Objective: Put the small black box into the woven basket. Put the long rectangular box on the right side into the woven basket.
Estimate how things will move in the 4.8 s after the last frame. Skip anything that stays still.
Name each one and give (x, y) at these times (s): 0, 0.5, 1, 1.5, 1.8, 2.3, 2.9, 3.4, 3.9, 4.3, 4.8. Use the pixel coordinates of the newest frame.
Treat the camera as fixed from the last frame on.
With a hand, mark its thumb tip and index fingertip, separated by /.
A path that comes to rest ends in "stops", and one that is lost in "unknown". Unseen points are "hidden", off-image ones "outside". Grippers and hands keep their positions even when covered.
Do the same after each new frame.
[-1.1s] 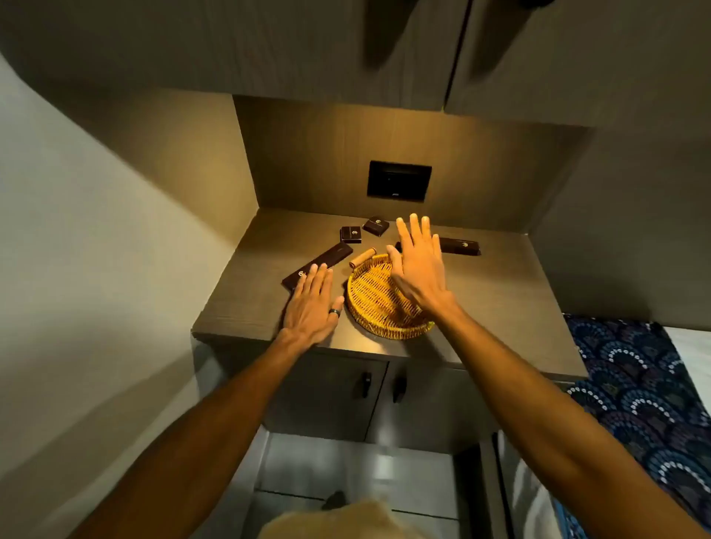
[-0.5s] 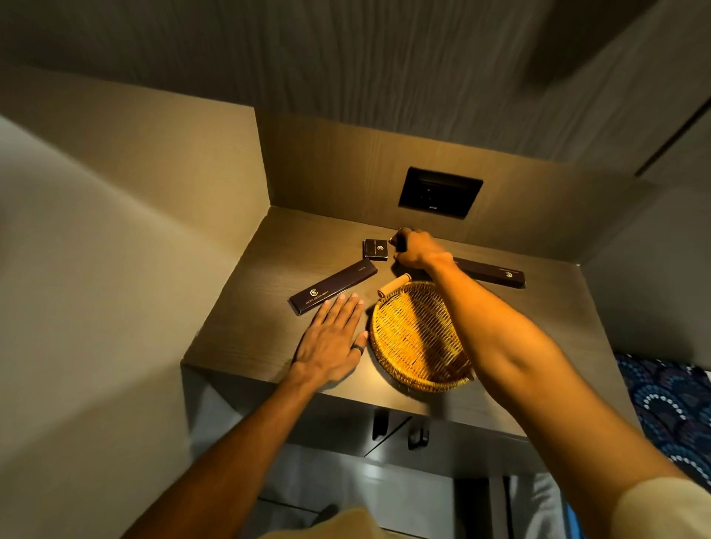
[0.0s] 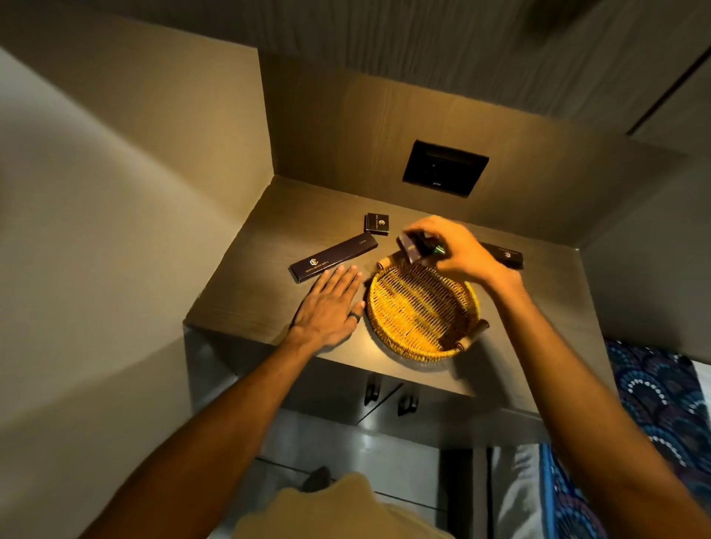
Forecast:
small square dark box: (413, 246) (405, 325) (410, 327) stops
small square dark box: (377, 223) (377, 223) (377, 223) (380, 215) (421, 255) (429, 309) stops
long thick dark brown box: (489, 253) (489, 253) (489, 253) (489, 253) (489, 253) (489, 253) (489, 253) (493, 262) (470, 326) stops
left hand: (361, 301)/(358, 270) (362, 303)/(359, 273) (362, 301)/(361, 270) (361, 299)/(360, 269) (361, 301)/(360, 271) (363, 301)/(361, 271) (358, 302)/(356, 271) (358, 312)/(356, 282) (364, 301)/(362, 270) (364, 302)/(362, 271) (388, 320)/(388, 289)
right hand: (428, 270)/(406, 239) (414, 336)/(390, 306) (382, 222)/(392, 188) (390, 228)/(383, 204) (438, 280)/(411, 249) (440, 319)/(415, 292) (461, 252)/(472, 224) (507, 270)/(501, 248) (488, 311)/(461, 289) (486, 311)/(464, 277) (362, 276)/(359, 245)

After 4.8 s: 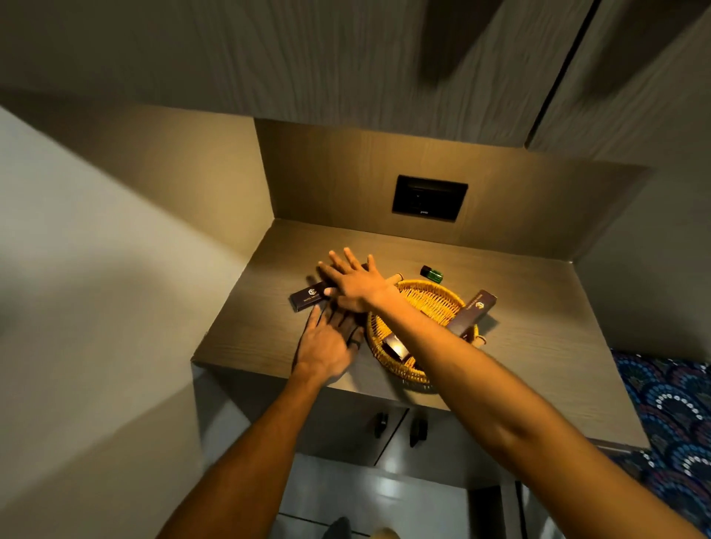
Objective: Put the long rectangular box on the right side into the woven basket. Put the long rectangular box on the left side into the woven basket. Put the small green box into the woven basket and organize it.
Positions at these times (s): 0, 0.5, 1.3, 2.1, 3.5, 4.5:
long flat dark brown box: (330, 288) (294, 251) (387, 287) stops
small green bottle with black cap: (432, 273) (432, 273) hidden (416, 248) (418, 299) (408, 289)
round woven basket with handles: (422, 332) (422, 332) (422, 332) (422, 332) (422, 332) (406, 321)
left hand: (361, 330)/(360, 301) (333, 315)/(329, 287) (335, 314)/(331, 287) (335, 314)/(331, 287) (339, 316)/(335, 290) (372, 293)/(362, 260)
right hand: (333, 290)/(328, 262) (313, 262)/(293, 245) (401, 293)/(379, 274) (427, 272)/(402, 246) (417, 309)/(411, 290) (422, 313)/(446, 289)

